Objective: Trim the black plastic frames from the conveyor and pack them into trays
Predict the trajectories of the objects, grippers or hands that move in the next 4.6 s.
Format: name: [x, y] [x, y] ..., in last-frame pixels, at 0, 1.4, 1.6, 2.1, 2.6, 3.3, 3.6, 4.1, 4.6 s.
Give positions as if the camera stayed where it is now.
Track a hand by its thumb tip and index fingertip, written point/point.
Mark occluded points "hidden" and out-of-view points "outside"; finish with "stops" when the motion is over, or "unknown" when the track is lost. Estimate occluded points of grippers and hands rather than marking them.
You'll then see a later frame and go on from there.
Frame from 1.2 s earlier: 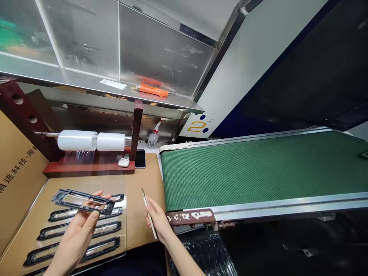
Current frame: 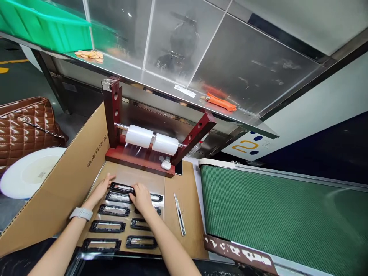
silver utility knife: [179, 215] [195, 212] [187, 210] [197, 210] [182, 205] [149, 204] [151, 203] [174, 211] [146, 216]
left hand: [110, 172]/[117, 176] [131, 205]/[133, 194] [132, 206]/[134, 196] [133, 207]/[135, 199] [134, 205]/[137, 194] [136, 206]/[139, 192] [136, 206]/[140, 192] [135, 206]/[140, 192] [131, 220]/[140, 203]
right hand: [130, 194]/[130, 187] [195, 203]/[186, 198] [184, 207]/[181, 205] [192, 209]/[191, 202] [182, 210]/[178, 202] [152, 207]/[146, 202] [156, 207]/[151, 202] [180, 212]/[174, 207] [151, 221]/[146, 215]

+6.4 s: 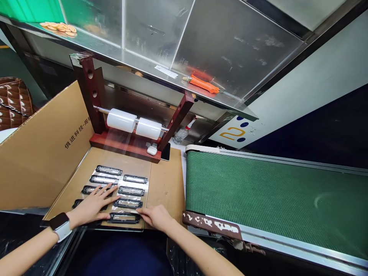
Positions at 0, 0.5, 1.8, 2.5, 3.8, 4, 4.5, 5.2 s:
silver utility knife: [137, 212] [158, 216] [114, 213] [91, 196] [97, 183] [107, 185] [124, 187] [101, 172]
left hand: [109, 214]/[121, 196] [98, 208]/[107, 191] [70, 212]/[80, 197] [76, 198]/[87, 186] [84, 186]/[94, 175] [84, 186]/[94, 175] [85, 184]/[94, 174] [91, 176]/[99, 167]
right hand: [142, 215]/[137, 210] [161, 220]/[155, 215] [121, 218]/[117, 212] [97, 199]/[94, 195] [101, 186]/[98, 183] [112, 188]/[109, 184] [128, 188]/[126, 186] [105, 174]/[103, 172]

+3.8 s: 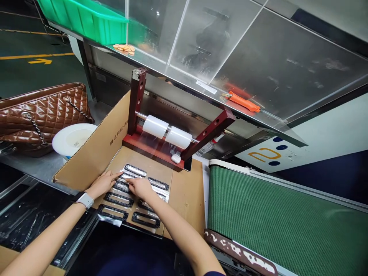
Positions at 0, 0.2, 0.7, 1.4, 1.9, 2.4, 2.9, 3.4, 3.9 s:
silver utility knife: [125, 180] [134, 184] [148, 189] [129, 170] [150, 179] [178, 195] [182, 209] stops
black plastic frame: [145, 220] [145, 220] [145, 220] [145, 220] [145, 220] [145, 220] [146, 218] [137, 251] outside
left hand: [113, 180]/[122, 172] [114, 180]/[122, 172] [114, 178]/[122, 170] [119, 172]/[126, 165] [119, 171]/[126, 164] [124, 178]/[127, 170] [138, 235]/[138, 238] [139, 253]/[142, 241] outside
right hand: [130, 184]/[126, 180] [139, 187]/[135, 184] [153, 192]/[150, 189] [134, 174]/[131, 171] [154, 180]/[151, 178] [179, 202]/[176, 190] [159, 231]/[158, 217] outside/[153, 268] outside

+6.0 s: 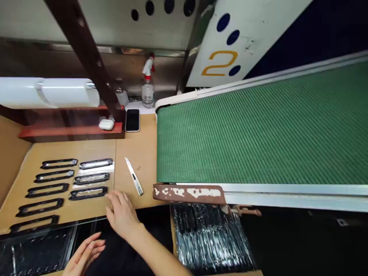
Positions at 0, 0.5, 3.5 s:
black plastic frame: [89, 193] [87, 206] hidden
left hand: [91, 242]/[98, 235] [73, 216]/[86, 211] [98, 248]/[104, 241]
right hand: [106, 212]/[103, 199] [94, 221]/[100, 210] [123, 220]/[119, 213]

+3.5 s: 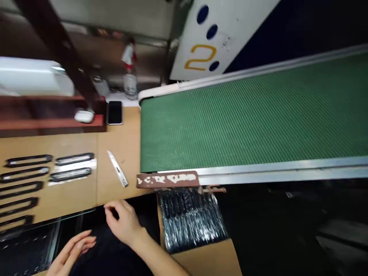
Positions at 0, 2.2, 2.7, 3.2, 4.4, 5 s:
black plastic frame: [70, 175] [189, 204] hidden hidden hidden hidden
black plastic frame: [11, 225] [11, 225] [11, 225] [11, 225] [18, 234] [6, 273]
right hand: [107, 212]/[103, 205] [189, 212]/[193, 208] [188, 220]/[185, 213] [110, 234]/[106, 228] [25, 246]/[26, 236] outside

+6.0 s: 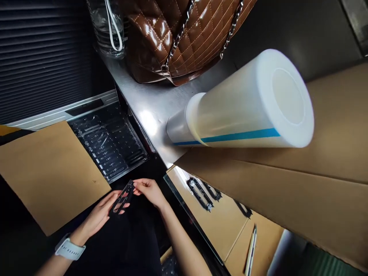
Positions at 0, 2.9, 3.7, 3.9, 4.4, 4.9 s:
black plastic frame: [200, 193] [160, 229] [128, 218] [124, 215] [116, 212] [122, 197]
left hand: [117, 192]/[123, 191] [157, 226]/[165, 225] [125, 228]/[137, 227] [122, 226]/[134, 225] [119, 225]/[124, 212] [115, 208]/[119, 197]
right hand: [133, 182]/[130, 183] [167, 263]/[172, 255] [136, 217]/[127, 206] [136, 214]/[127, 202] [130, 201]/[126, 197] [135, 190]/[134, 187]

